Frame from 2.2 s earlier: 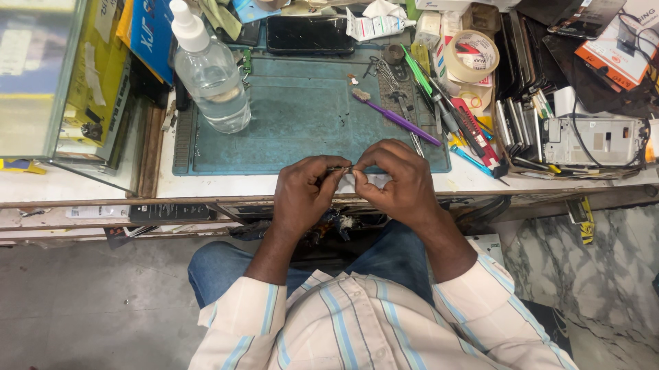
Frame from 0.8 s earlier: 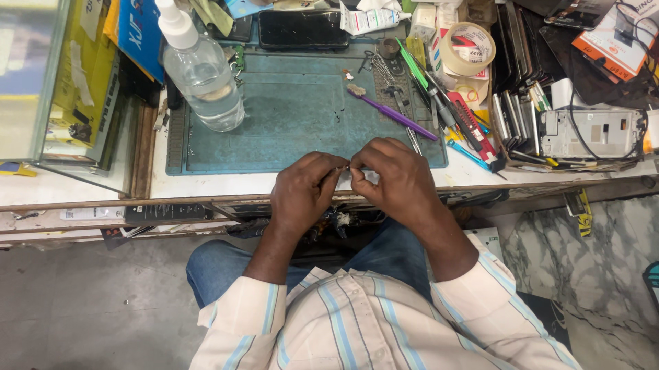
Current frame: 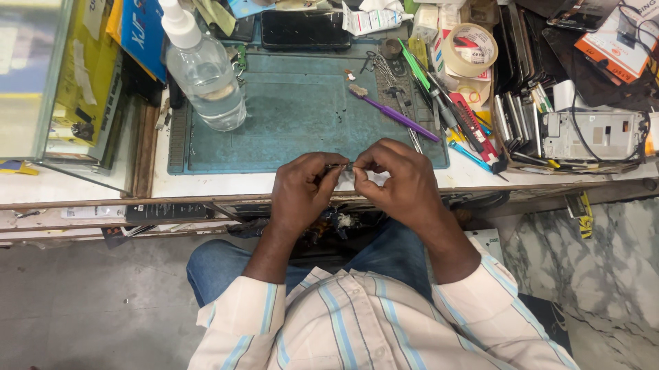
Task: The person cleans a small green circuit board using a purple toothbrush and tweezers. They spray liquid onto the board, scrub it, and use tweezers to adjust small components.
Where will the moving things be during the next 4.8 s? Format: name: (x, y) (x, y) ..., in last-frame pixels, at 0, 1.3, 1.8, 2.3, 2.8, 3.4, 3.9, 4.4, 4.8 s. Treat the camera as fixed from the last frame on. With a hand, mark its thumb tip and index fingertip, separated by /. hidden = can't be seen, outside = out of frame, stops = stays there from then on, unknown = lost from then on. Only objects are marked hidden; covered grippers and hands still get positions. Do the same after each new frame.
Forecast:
small green circuit board: (339, 165) (343, 169) (337, 166) (332, 163) (330, 164) (331, 164) (329, 162) (333, 148) (334, 155)
metal tweezers: (410, 128) (410, 128) (410, 128) (410, 128) (410, 128) (410, 128) (410, 128) (410, 128) (434, 154)
left hand: (341, 168)/(341, 162) (342, 173)/(343, 163) (341, 170)/(341, 158) (335, 167)/(338, 158) (333, 167)/(337, 159) (331, 168)/(337, 158) (335, 164)/(335, 157) (330, 154)/(337, 143) (331, 160)/(333, 148)
right hand: (355, 171)/(362, 164) (356, 175)/(361, 168) (366, 167)/(370, 158) (369, 161)/(372, 155) (369, 151)/(371, 146) (366, 147)/(369, 140) (405, 125)/(404, 113) (413, 146)/(425, 131) (435, 158)/(437, 138)

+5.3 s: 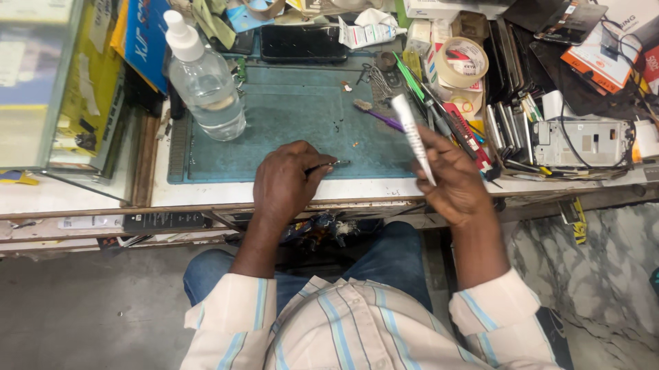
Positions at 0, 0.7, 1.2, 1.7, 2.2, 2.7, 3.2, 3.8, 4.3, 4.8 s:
metal tweezers: (414, 139) (336, 180) hidden hidden hidden hidden hidden hidden hidden hidden
right hand: (430, 157)/(415, 133) (325, 186)/(330, 174) (328, 187)/(334, 180) (339, 182)/(342, 180) (355, 176)/(353, 184) (365, 167)/(359, 181) (397, 126)/(401, 115) (361, 148)/(362, 143) (358, 151)/(359, 145) (353, 160)/(355, 151)

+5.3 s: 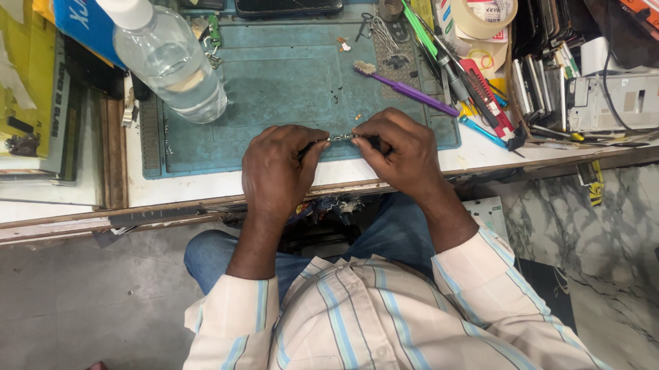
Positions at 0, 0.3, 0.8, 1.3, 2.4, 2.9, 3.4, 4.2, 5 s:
metal tweezers: hidden hidden hidden hidden hidden hidden hidden (411, 97) (393, 147)
right hand: (354, 141)/(358, 131) (353, 143)/(357, 133) (353, 141)/(357, 129) (353, 142)/(356, 133) outside unknown

